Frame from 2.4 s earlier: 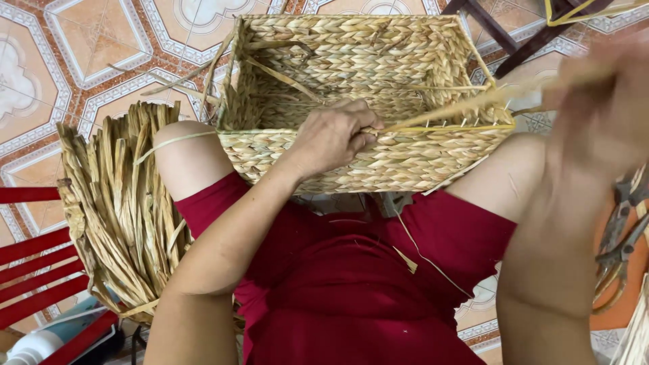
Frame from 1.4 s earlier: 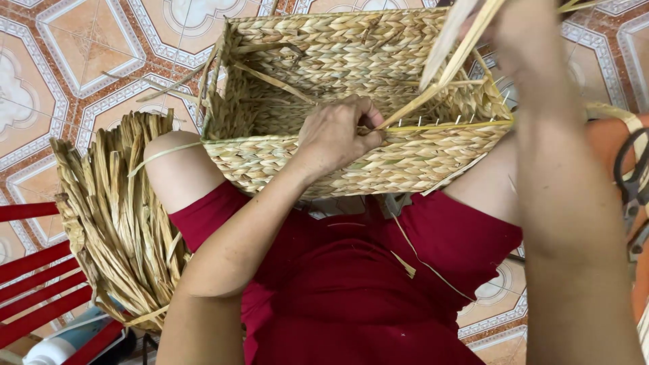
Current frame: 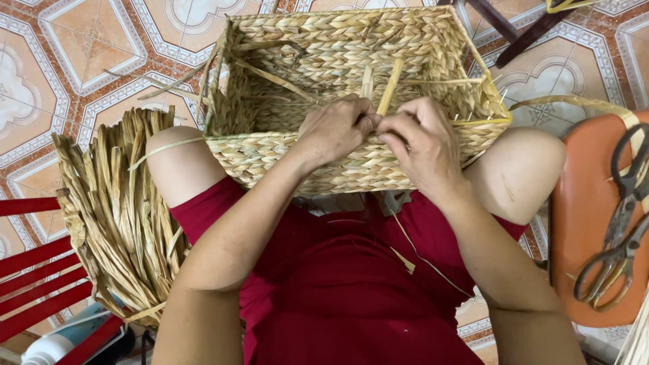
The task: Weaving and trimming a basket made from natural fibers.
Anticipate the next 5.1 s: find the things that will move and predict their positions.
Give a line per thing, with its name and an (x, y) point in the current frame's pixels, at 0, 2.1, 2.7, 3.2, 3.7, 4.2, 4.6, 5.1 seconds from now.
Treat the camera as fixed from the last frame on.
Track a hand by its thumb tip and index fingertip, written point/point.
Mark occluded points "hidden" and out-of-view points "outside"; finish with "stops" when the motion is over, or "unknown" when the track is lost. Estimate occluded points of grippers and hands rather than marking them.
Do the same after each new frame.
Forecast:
long flat dried fiber strip: (389, 87) (442, 54) (414, 49) (394, 58) (388, 79) (403, 166) (434, 245) (503, 213)
left hand: (378, 118)/(365, 126) (387, 130)/(379, 126) (388, 138)/(374, 127) (382, 142)/(368, 123) (386, 125)/(377, 127) (385, 129)/(367, 135) (384, 126)/(370, 131) (385, 136)/(380, 131)

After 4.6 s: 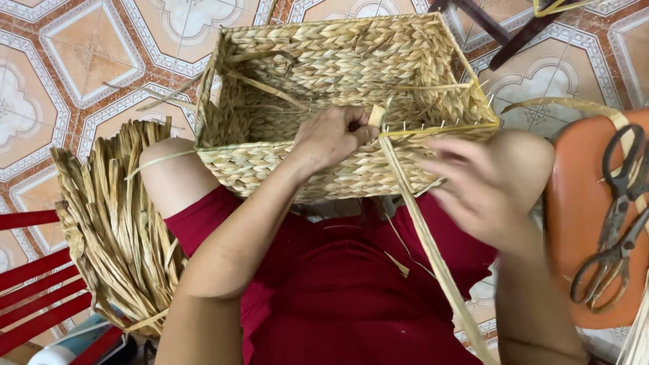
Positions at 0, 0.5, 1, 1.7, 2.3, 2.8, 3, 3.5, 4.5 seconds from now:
rectangular woven basket: (341, 107) (344, 108) (349, 118) (354, 133) (354, 133) (354, 133) (354, 133) (351, 122) (341, 108)
long flat dried fiber strip: (431, 248) (497, 215) (539, 198) (544, 254) (362, 74) (261, 95) (249, 88) (308, 236) (418, 27)
left hand: (379, 132)/(366, 137) (380, 142)/(375, 137) (408, 165)/(405, 134) (503, 213)/(508, 202) (371, 66)/(390, 68) (325, 107)/(345, 104) (304, 102)/(322, 99) (381, 150)/(384, 127) (384, 79)/(379, 96)
right hand: (432, 198)/(426, 178) (487, 215)/(474, 196) (530, 180)/(534, 171) (528, 215)/(527, 213) (496, 208)/(500, 188) (402, 158)/(395, 154) (409, 165)/(403, 162) (406, 165)/(399, 161) (487, 151)/(491, 127)

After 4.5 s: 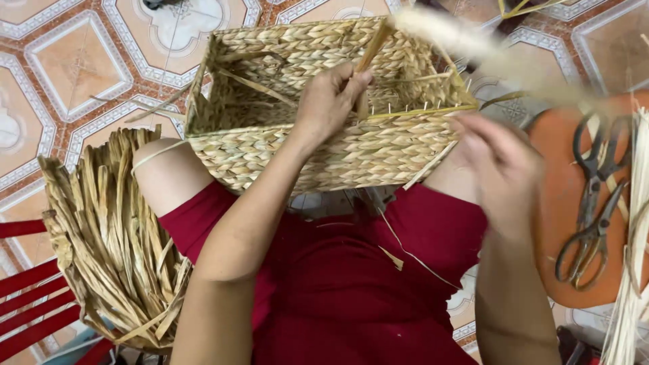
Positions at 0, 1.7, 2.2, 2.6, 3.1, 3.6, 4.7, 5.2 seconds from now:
rectangular woven basket: (327, 104) (332, 95) (331, 95) (331, 94) (333, 92) (331, 94) (331, 94) (330, 100)
long flat dried fiber strip: (396, 25) (397, 51) (396, 49) (388, 59) (365, 71) (365, 81) (491, 190) (363, 52)
left hand: (366, 76)/(363, 93) (368, 123)/(354, 118) (364, 127)/(358, 116) (363, 131)/(355, 115) (365, 125)/(353, 119) (360, 115)/(350, 119) (362, 136)/(365, 120) (368, 121)/(357, 131)

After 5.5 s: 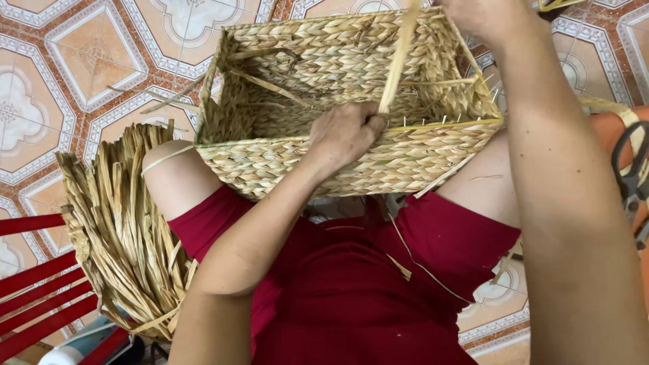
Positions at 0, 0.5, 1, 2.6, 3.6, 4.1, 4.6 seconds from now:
long flat dried fiber strip: (402, 53) (412, 57) (409, 61) (519, 188) (401, 51) (402, 53) (407, 59)
left hand: (380, 119)/(381, 124) (383, 133)/(381, 131) (391, 139)/(379, 121) (381, 122)/(370, 118) (395, 122)/(378, 133) (388, 125)/(386, 129) (394, 136)/(387, 124)

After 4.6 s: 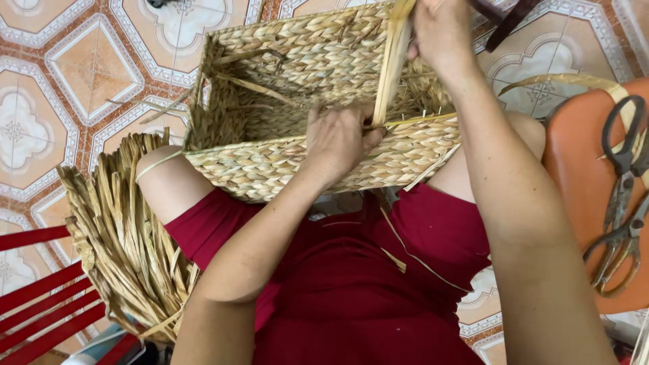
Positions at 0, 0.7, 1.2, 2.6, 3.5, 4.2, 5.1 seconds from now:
long flat dried fiber strip: (391, 56) (369, 75) (395, 144) (509, 187) (425, 49) (404, 65) (386, 88)
left hand: (383, 135)/(376, 123) (376, 119)/(367, 124) (377, 118)/(364, 124) (379, 138)/(381, 127) (386, 123)/(381, 130) (391, 133)/(372, 118) (382, 115)/(379, 115)
right hand: outside/(398, 15) (404, 63)/(403, 63) (437, 177)/(442, 173) (469, 164)/(461, 157) outside (422, 28)/(412, 41) (405, 148)/(402, 146)

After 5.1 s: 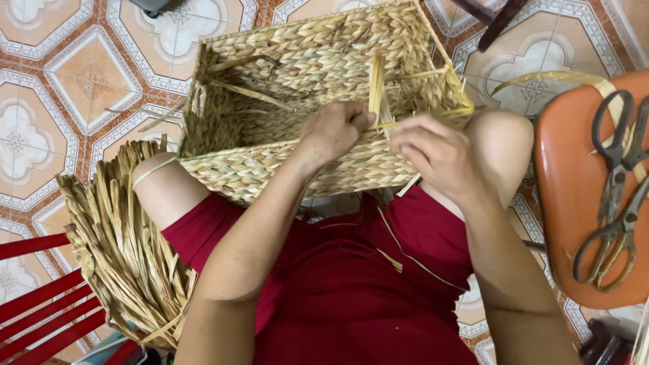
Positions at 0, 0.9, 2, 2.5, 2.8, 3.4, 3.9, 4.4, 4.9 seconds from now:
long flat dried fiber strip: (378, 86) (503, 183) (397, 58) (408, 55) (418, 52) (407, 62) (395, 77) (387, 85) (438, 191)
left hand: (376, 114)/(373, 114) (377, 120)/(369, 121) (378, 127)/(381, 121) (389, 120)/(382, 116) (390, 128)/(382, 123) (388, 129)/(379, 108) (388, 118)/(376, 117) (381, 112)/(372, 120) (384, 114)/(373, 120)
right hand: (399, 145)/(395, 143) (439, 146)/(433, 138) (403, 11)/(403, 9) unknown

